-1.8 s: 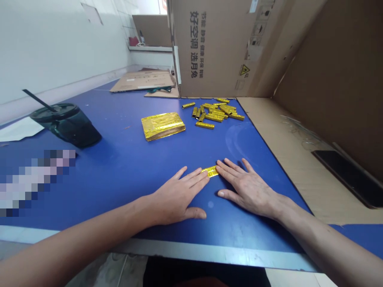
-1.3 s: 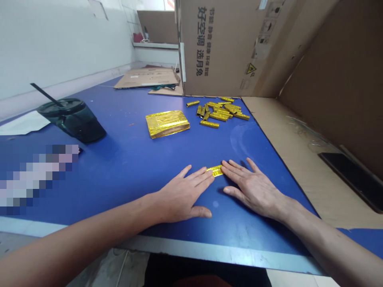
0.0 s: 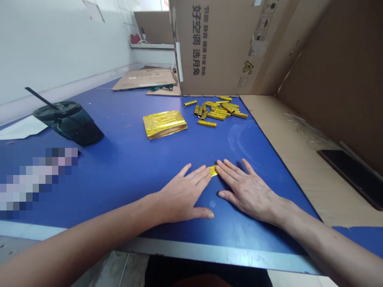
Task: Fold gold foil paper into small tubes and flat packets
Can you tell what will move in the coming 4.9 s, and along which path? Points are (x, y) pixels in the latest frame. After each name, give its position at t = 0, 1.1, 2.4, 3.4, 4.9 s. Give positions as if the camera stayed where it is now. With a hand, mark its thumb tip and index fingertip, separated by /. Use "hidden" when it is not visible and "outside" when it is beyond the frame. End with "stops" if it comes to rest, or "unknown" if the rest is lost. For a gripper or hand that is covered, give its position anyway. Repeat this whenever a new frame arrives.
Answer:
left hand: (214, 218)/(214, 175) (212, 204)/(212, 175) (214, 209)/(214, 176) (214, 208)/(216, 175) (219, 163)/(216, 168)
right hand: (219, 193)/(214, 168) (223, 190)/(220, 170) (217, 197)/(212, 171) (228, 179)/(220, 171) (234, 168)/(230, 171)

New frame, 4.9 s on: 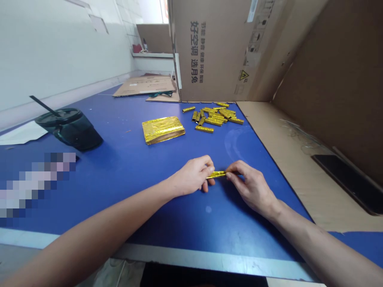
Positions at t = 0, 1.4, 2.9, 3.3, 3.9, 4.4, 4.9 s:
folded gold foil paper: (217, 174) (219, 176) (216, 169) (215, 168) (215, 162) (212, 157) (204, 153)
left hand: (216, 168)/(213, 173) (220, 175)/(216, 183) (215, 157)/(205, 169) (213, 155)/(205, 167) (209, 150)/(204, 164) (206, 146)/(205, 158) (215, 162)/(211, 160)
right hand: (230, 173)/(227, 176) (223, 181)/(231, 193) (222, 174)/(224, 186) (222, 171)/(222, 182) (225, 163)/(227, 176) (221, 159)/(224, 170) (212, 160)/(216, 171)

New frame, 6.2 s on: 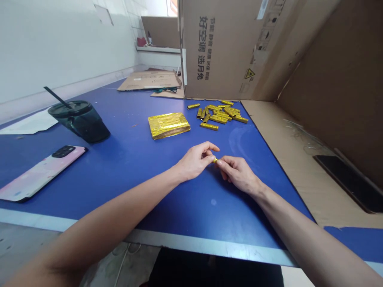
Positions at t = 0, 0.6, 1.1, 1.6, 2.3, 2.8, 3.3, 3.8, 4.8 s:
left hand: (215, 157)/(218, 152) (219, 153)/(212, 164) (208, 135)/(204, 159) (216, 159)/(209, 163) (217, 151)/(211, 167) (217, 154)/(211, 160) (215, 150)/(207, 161) (209, 148)/(201, 160) (215, 149)/(205, 159)

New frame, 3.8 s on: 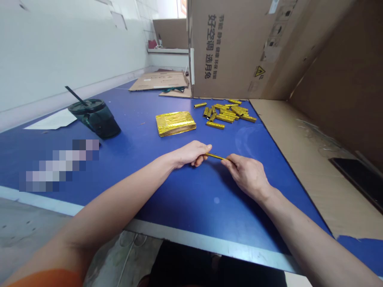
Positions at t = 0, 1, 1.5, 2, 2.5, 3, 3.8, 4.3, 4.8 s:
folded gold foil paper: (215, 157) (218, 155) (217, 161) (218, 155) (217, 151) (211, 152) (228, 180) (215, 155) (217, 155)
left hand: (214, 145)/(205, 157) (220, 147)/(209, 156) (219, 156)/(214, 163) (218, 148)/(212, 160) (213, 136)/(206, 151) (226, 147)/(210, 161) (232, 153)/(217, 171) (215, 137)/(204, 155) (216, 150)/(208, 158)
right hand: (223, 162)/(227, 168) (223, 161)/(228, 173) (219, 162)/(223, 173) (222, 159)/(226, 174) (224, 158)/(230, 173) (221, 159)/(227, 178) (219, 162)/(222, 180) (219, 163)/(225, 178) (223, 158)/(225, 166)

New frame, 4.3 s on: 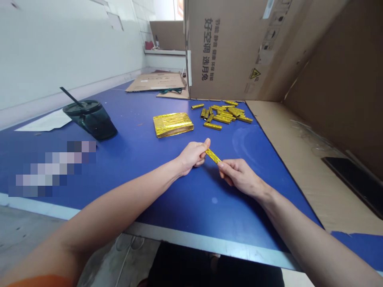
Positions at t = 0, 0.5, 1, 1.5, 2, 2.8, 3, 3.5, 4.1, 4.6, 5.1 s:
folded gold foil paper: (213, 156) (215, 156) (222, 168) (214, 160) (217, 165) (215, 153) (215, 157) (215, 156) (218, 153) (220, 158) (223, 160)
left hand: (213, 138)/(202, 155) (214, 150)/(206, 159) (220, 164)/(212, 171) (215, 152)/(204, 162) (218, 160)/(214, 168) (212, 144)/(205, 151) (217, 151)/(205, 158) (216, 145)/(206, 157) (216, 147)/(213, 150) (216, 153)/(212, 155) (220, 161)/(215, 161)
right hand: (217, 164)/(223, 179) (221, 158)/(223, 166) (215, 170)/(222, 182) (217, 166)/(226, 178) (217, 163)/(222, 176) (221, 159)/(226, 174) (219, 162)/(228, 175) (221, 159)/(228, 175) (224, 154)/(231, 172) (224, 154)/(230, 166) (232, 148)/(233, 156)

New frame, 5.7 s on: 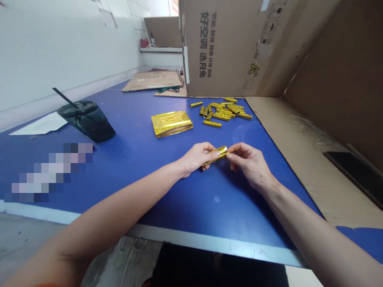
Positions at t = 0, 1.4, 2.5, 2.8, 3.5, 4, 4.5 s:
folded gold foil paper: (218, 155) (213, 155) (219, 168) (220, 167) (221, 166) (221, 168) (222, 172)
left hand: (222, 153)/(216, 155) (214, 147)/(214, 152) (219, 160)/(225, 159) (220, 165)/(227, 160) (221, 165)/(227, 162) (218, 168)/(223, 162) (218, 166)/(227, 169)

